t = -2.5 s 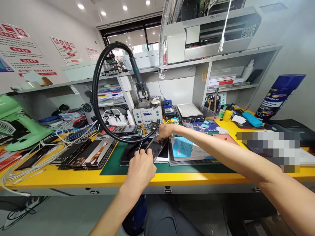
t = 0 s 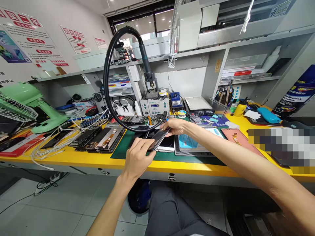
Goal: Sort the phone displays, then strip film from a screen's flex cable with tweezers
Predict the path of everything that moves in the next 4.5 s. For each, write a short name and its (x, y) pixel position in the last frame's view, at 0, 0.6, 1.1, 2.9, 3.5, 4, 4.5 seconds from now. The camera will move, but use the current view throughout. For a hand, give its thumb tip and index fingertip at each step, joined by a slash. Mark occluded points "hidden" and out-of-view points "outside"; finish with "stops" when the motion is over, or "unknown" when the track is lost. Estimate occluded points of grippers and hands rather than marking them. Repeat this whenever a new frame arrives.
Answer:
stack of silver-backed phone displays: (158, 139) (155, 141) (151, 154) (165, 178) (164, 181) (163, 184) (164, 186)
phone display with worn dark backing: (157, 137) (154, 139) (151, 150) hidden hidden hidden hidden
left hand: (150, 148)/(156, 142) (148, 149)/(151, 141) (128, 151)/(155, 151) unknown
right hand: (157, 124)/(156, 125) (156, 127)/(155, 129) (151, 131)/(150, 132) (163, 166)/(158, 163) (154, 174)/(159, 146) (155, 176)/(158, 148) (155, 176)/(157, 150)

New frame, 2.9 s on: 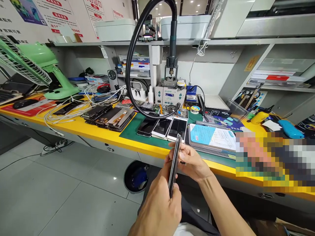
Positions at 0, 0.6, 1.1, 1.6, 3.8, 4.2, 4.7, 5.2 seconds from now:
stack of silver-backed phone displays: (174, 166) (171, 168) (171, 171) (171, 173) (169, 200) (171, 196) (174, 193) (167, 188)
phone display with worn dark backing: hidden hidden hidden hidden (169, 198) (171, 193) (174, 186) (166, 181)
right hand: (178, 153)/(171, 150) (169, 159)/(173, 134) (170, 161)/(172, 136) (170, 161)/(170, 138) (171, 165)/(167, 154) (170, 167)/(165, 151) (168, 150)/(165, 150) (168, 147)/(159, 151)

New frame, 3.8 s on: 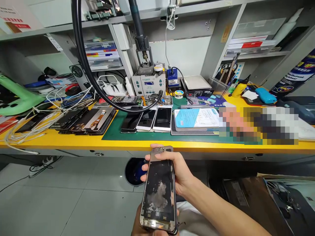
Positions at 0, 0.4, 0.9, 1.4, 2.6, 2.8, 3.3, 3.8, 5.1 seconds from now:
stack of silver-backed phone displays: (159, 191) (159, 189) (160, 185) (153, 182) (148, 184) (154, 168) (152, 175) (149, 178) (156, 175)
phone display with worn dark backing: (159, 189) (159, 186) (159, 179) (152, 176) (147, 177) (153, 161) (151, 165) (148, 168) (158, 170)
left hand: (154, 211)/(170, 214) (169, 234)/(181, 233) (176, 213)/(186, 233) (156, 200)/(175, 205) (158, 223)/(179, 225) (158, 204)/(133, 195) (170, 172)/(128, 168) (164, 172)/(124, 170) (162, 179)/(176, 169)
right hand: (156, 157)/(153, 147) (156, 160)/(150, 145) (151, 143)/(148, 143) (152, 140)/(144, 146) (149, 143)/(141, 147) (150, 138)/(142, 142) (147, 142)/(139, 145) (144, 143)/(137, 147) (162, 172)/(150, 144)

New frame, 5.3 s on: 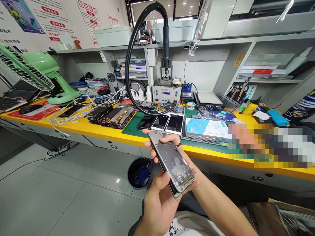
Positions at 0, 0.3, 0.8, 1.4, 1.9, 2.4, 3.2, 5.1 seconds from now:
stack of silver-backed phone displays: (170, 163) (166, 167) (158, 167) (145, 160) (148, 161) (151, 162) (157, 164) (129, 126)
phone display with worn dark backing: (171, 160) (166, 164) (161, 164) (180, 151) (165, 159) (166, 161) (168, 164) hidden
left hand: (167, 169)/(177, 160) (168, 165)/(173, 160) (164, 167)/(158, 158) (143, 157)/(152, 153) (147, 160)/(148, 164) (152, 159)/(149, 151) (158, 162)/(157, 156) (131, 136)/(124, 135)
right hand: (167, 141)/(165, 138) (155, 144)/(145, 138) (167, 158)/(167, 155) (182, 145)/(187, 145) (168, 152)/(172, 154) (167, 152)/(169, 157) (166, 154)/(169, 162) (127, 126)/(128, 126)

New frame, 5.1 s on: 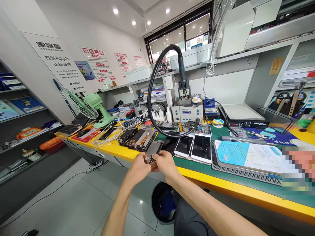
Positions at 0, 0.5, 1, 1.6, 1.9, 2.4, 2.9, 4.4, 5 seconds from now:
stack of silver-backed phone displays: (153, 151) (152, 152) (160, 172) (160, 172) (160, 173) (159, 174) (159, 175) (161, 178) (163, 178)
left hand: (155, 163)/(148, 162) (154, 163)/(148, 161) (160, 191)/(153, 168) (164, 191)/(153, 172) (165, 191)/(152, 171) (164, 190)/(156, 176) (165, 191)/(156, 177) (165, 193)/(158, 184) (169, 192)/(156, 177)
right hand: (151, 151)/(152, 151) (154, 153)/(151, 154) (164, 152)/(163, 148) (168, 149)/(159, 151) (168, 149)/(159, 152) (164, 148)/(157, 152) (163, 148)/(156, 154) (165, 147)/(156, 151) (168, 146)/(157, 151)

